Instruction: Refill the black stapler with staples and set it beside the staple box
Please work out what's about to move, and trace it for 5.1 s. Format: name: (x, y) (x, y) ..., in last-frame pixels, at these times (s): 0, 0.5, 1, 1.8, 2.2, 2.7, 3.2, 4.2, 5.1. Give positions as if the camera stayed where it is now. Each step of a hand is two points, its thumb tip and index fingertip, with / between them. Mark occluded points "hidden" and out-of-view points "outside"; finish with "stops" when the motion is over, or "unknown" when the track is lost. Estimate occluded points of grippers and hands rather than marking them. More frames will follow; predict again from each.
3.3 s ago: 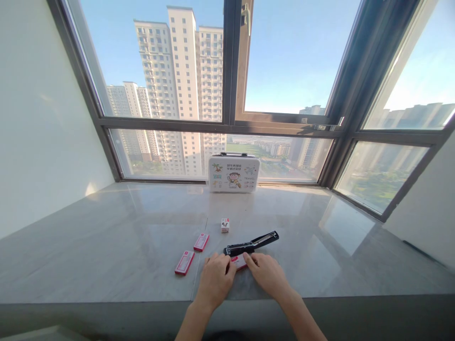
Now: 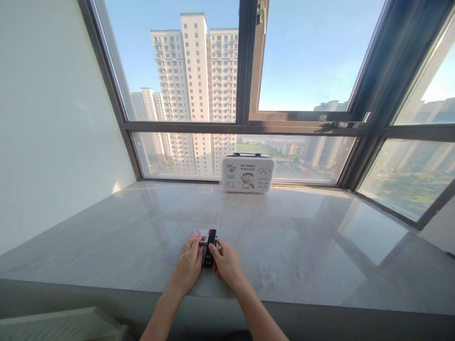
black stapler: (210, 248) (210, 248) (210, 248) (210, 248) (210, 248) (210, 248) (210, 248) (210, 248) (256, 241)
left hand: (199, 248)/(203, 237) (258, 259)/(256, 240) (255, 255)/(254, 238) stops
right hand: (210, 244)/(211, 241) (271, 261)/(271, 244) (268, 261)/(269, 244) unknown

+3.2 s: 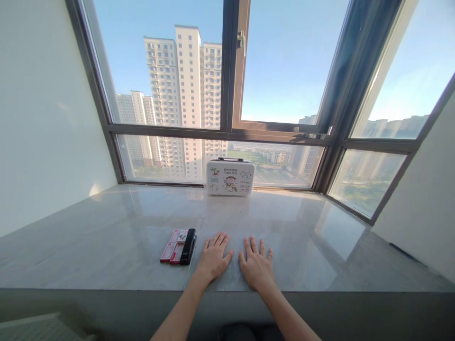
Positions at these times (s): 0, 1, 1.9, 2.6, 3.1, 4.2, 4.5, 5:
black stapler: (188, 246) (188, 246) (231, 237) (238, 238) (238, 238) (238, 238) (238, 238) (233, 239)
pink staple box: (177, 254) (177, 254) (177, 254) (210, 260) (237, 256) (234, 254) stops
left hand: (232, 252)/(230, 236) (226, 268)/(232, 252) (222, 259)/(223, 243) (206, 265)/(211, 257) (223, 260)/(224, 245) (222, 251)/(223, 247) (219, 244)/(220, 245) (222, 245)/(219, 239)
right hand: (242, 253)/(247, 239) (209, 242)/(215, 229) (237, 221)/(237, 220) (233, 252)/(232, 257) (249, 250)/(249, 255) (244, 258)/(242, 250) (237, 256)/(235, 251) (226, 238)/(225, 237)

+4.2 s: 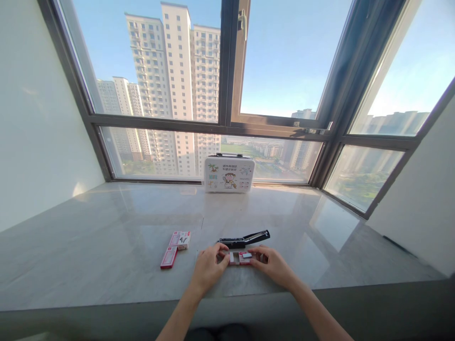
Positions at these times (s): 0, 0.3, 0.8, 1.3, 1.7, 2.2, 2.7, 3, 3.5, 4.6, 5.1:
black stapler: (243, 241) (243, 241) (238, 242) (239, 242) (241, 241) (230, 242) (245, 243) (256, 250) (256, 249) (247, 253) (247, 250)
left hand: (230, 256)/(230, 252) (226, 249)/(226, 249) (227, 249)/(224, 242) (227, 249)/(223, 242) (227, 250)/(224, 242) (226, 251)/(224, 244) (221, 252)/(224, 240) (225, 266)/(241, 257) (234, 269)/(233, 254) (241, 271)/(238, 247) (236, 258)/(233, 244)
right hand: (252, 262)/(249, 253) (244, 260)/(242, 255) (232, 241)/(230, 240) (234, 245)/(232, 244) (257, 245)/(259, 249) (229, 239)/(234, 234) (244, 241)/(248, 238) (256, 244)/(258, 250) (255, 244)/(256, 252) (247, 247)/(246, 257) (254, 242)/(251, 241)

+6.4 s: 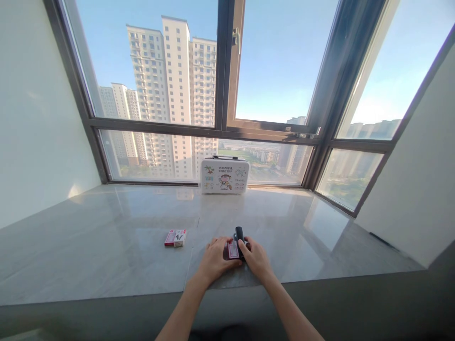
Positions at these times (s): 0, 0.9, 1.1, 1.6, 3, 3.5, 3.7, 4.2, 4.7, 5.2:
black stapler: (240, 242) (240, 243) (242, 243) (241, 243) (284, 240) stops
pink staple box: (171, 238) (222, 253) (234, 248) (233, 248) (277, 244) stops
small white box: (180, 238) (180, 238) (180, 238) (185, 237) (270, 231) stops
left hand: (242, 263)/(236, 241) (226, 262)/(221, 240) (241, 258)/(239, 239) (190, 229)/(181, 243) (249, 219)/(253, 237) (204, 236)/(202, 231) stops
right hand: (242, 241)/(242, 242) (242, 240)/(242, 242) (242, 241)/(242, 243) (236, 261)/(243, 244) unknown

